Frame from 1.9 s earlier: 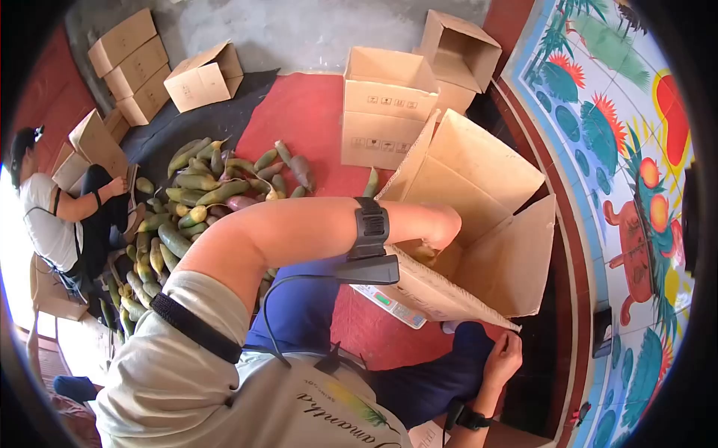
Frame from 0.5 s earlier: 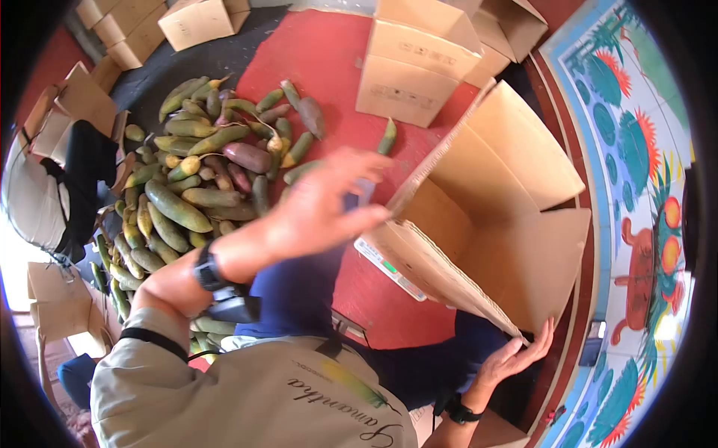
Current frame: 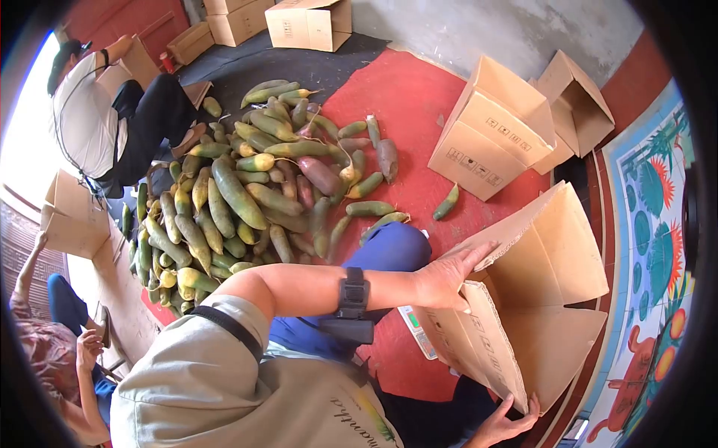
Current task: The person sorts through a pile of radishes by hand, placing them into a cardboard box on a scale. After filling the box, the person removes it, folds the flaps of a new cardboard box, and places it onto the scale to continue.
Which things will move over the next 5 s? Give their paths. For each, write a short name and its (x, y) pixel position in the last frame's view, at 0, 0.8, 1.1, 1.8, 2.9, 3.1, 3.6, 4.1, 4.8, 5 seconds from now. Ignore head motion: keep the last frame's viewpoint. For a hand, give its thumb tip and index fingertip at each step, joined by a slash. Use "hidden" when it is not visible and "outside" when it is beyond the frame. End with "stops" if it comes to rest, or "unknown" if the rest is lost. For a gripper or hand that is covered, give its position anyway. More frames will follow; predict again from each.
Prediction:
large open cardboard box: (510, 302) (521, 293) stops
short green radish with yellow end: (256, 164) (256, 164) (256, 164) (256, 164) (256, 164) (256, 164) (254, 162) (343, 166) (571, 330) (534, 323)
left hand: (467, 309)/(492, 237) (471, 296)/(502, 251) (472, 292)/(506, 248) (332, 222)/(336, 208) (275, 178)/(279, 162) (278, 173)/(282, 155) (269, 171)/(267, 173) (323, 123)/(319, 141) (599, 291)/(587, 302) (555, 304)/(543, 311)
right hand: (509, 390)/(535, 400) (525, 384)/(539, 391) (520, 388)/(538, 393) (508, 409)/(534, 414) (500, 400)/(516, 399) (499, 397)/(515, 395) (495, 397)/(507, 393) (502, 403)/(513, 394) unknown

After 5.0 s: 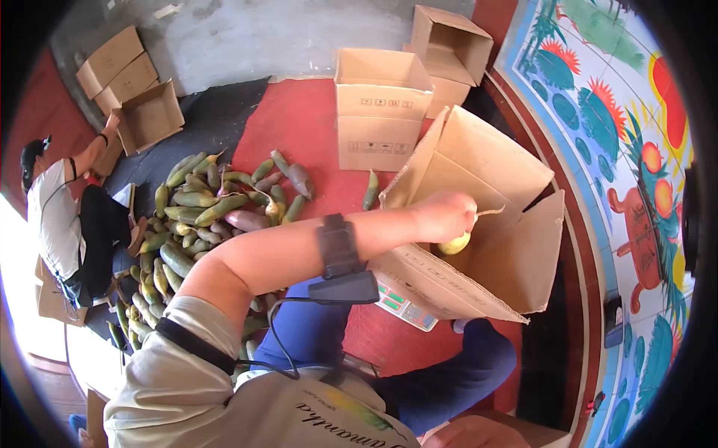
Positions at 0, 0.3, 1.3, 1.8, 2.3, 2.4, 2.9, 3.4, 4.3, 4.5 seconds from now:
short green radish with yellow end: (451, 241) (429, 248) hidden hidden hidden hidden hidden hidden hidden hidden
long green radish: (236, 323) (236, 323) (236, 323) (236, 323) (244, 323) (244, 323) (247, 316) (270, 215) (447, 233) (446, 243)
left hand: (473, 214)/(467, 227) (443, 233)/(440, 239) (445, 193)/(443, 191) (259, 223)/(257, 224) (237, 327)/(230, 320) (231, 333)/(224, 319) (246, 322)/(238, 311) (251, 224)/(244, 225) (446, 233)/(432, 215) (442, 234)/(432, 224)
right hand: outside outside outside (509, 344)/(503, 343) (510, 343)/(508, 345) (509, 344)/(508, 346) (507, 345)/(507, 344) (508, 350)/(508, 349) (492, 306)/(505, 285) (494, 303)/(506, 285)

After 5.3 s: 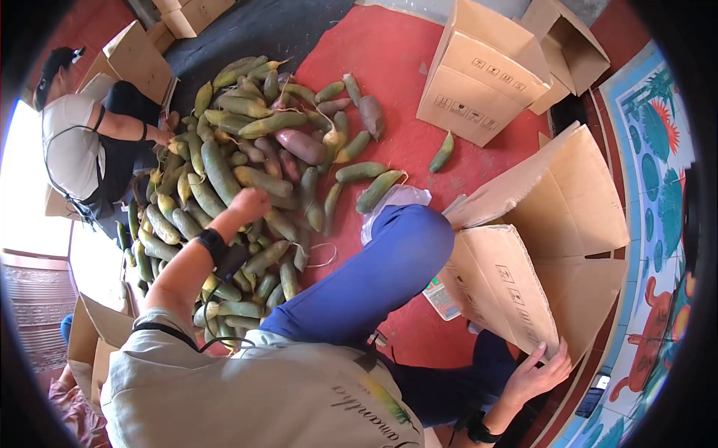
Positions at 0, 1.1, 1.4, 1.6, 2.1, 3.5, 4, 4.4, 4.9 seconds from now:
dark brownish green radish: (267, 256) (293, 253) (320, 189) (434, 114) (637, 295) hidden hidden hidden hidden
left hand: (267, 204)/(266, 200) (297, 252)/(294, 255) (307, 185)/(304, 195) (382, 101)/(386, 124) (679, 247)/(660, 260) (294, 276)/(295, 275) (306, 244)/(306, 240) (270, 217)/(269, 202) (218, 213)/(208, 192)
right hand: (548, 344)/(564, 337) (536, 373)/(557, 363) (535, 361)/(558, 350) (534, 357)/(559, 346) (532, 355)/(557, 346) (541, 346)/(564, 338) stops

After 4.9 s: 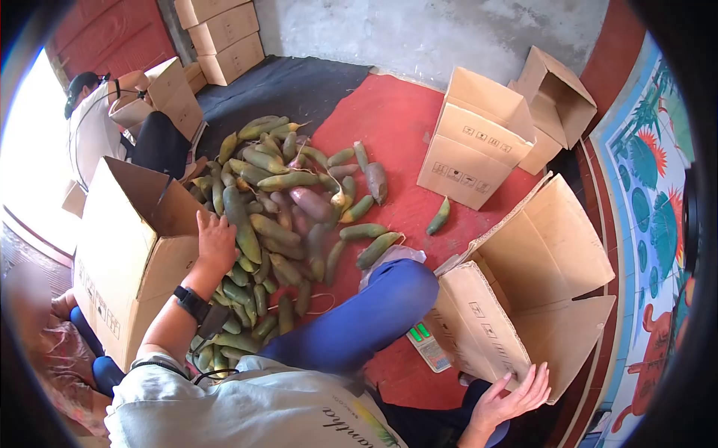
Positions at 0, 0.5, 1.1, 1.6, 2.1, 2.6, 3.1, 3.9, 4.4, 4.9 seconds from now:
olive radish with thin root: hidden hidden hidden hidden hidden (296, 324) (326, 235) (520, 297) hidden hidden
left hand: (234, 247)/(228, 227) (269, 270)/(263, 255) (288, 294)/(278, 294) (284, 306)/(285, 300) (291, 342)/(297, 340) (289, 331)/(294, 327) (326, 249)/(326, 224) (512, 306)/(523, 290) (512, 257)/(519, 251) (305, 252)/(303, 251)
right hand: (516, 375)/(538, 365) (514, 377)/(536, 366) (515, 375)/(537, 364) (518, 374)/(538, 362) (516, 375)/(539, 362) (514, 374)/(537, 362) (521, 388)/(544, 377) (523, 390)/(548, 383) (524, 387)/(553, 379) (515, 405)/(539, 408)

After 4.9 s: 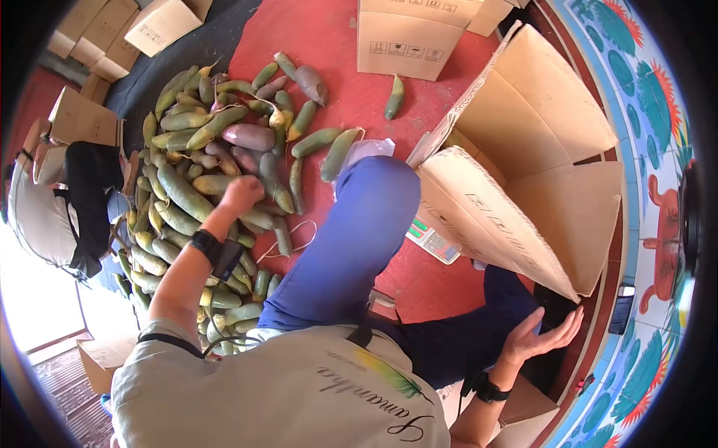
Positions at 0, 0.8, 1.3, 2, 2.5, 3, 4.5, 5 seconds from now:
olive green radish: hidden (257, 220) (299, 86) (482, 158) stops
thick brownish green radish: hidden hidden hidden hidden hidden hidden (284, 119) (423, 36)
left hand: (261, 192)/(259, 191) (260, 232)/(263, 216) (341, 100)/(325, 41) (518, 147)/(532, 117) (305, 156)/(302, 148) (263, 238)/(260, 232) (305, 115)/(291, 89) (548, 102)/(536, 23)
right hand: (549, 307)/(577, 309) (534, 310)/(558, 301) (535, 313)/(562, 304) (541, 319)/(564, 314) (540, 315)/(560, 306) (535, 306)/(551, 294) (534, 304)/(551, 293) (537, 317)/(555, 309)

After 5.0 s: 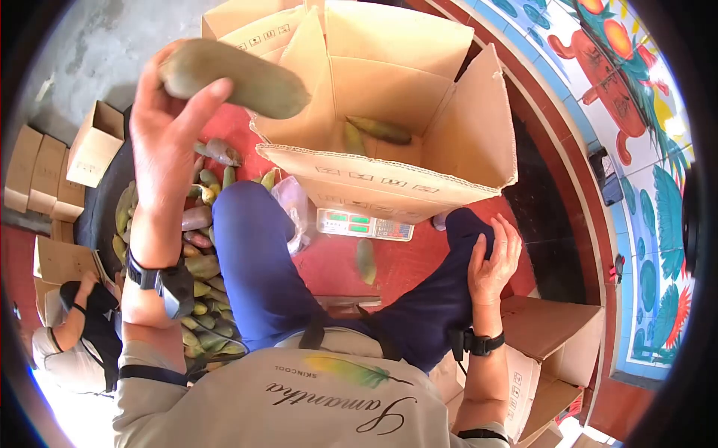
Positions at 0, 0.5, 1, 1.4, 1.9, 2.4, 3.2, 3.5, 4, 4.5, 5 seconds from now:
thick brownish green radish: (236, 78) (286, 136) (325, 182) (325, 182) (325, 182) hidden hidden hidden hidden hidden hidden
plump green radish: (366, 261) (366, 261) (366, 261) (361, 257) (355, 251) (431, 123) hidden hidden hidden hidden hidden
thick olive brown radish: (183, 263) (183, 263) (183, 263) (183, 263) (183, 263) (183, 263) (183, 263) (183, 263) (183, 263) (190, 264) (125, 196)
left hand: (223, 83)/(201, 45) (298, 115)/(297, 78) (205, 190)/(195, 168) (202, 196)/(189, 180) (207, 191)/(198, 170) (214, 190)/(203, 166) (199, 215)/(190, 200) (209, 280)/(202, 271) (193, 270)/(192, 256) (209, 273)/(208, 260) (180, 200)/(147, 176)
right hand: (485, 236)/(496, 218) (472, 251)/(477, 242) (386, 270)/(394, 264) (374, 272)/(384, 265) (377, 277)/(374, 249) (448, 152)/(478, 120) (425, 180)/(433, 157) (431, 178)/(433, 151) (442, 183)/(449, 150) (453, 192)/(459, 156) (384, 195)/(383, 158)

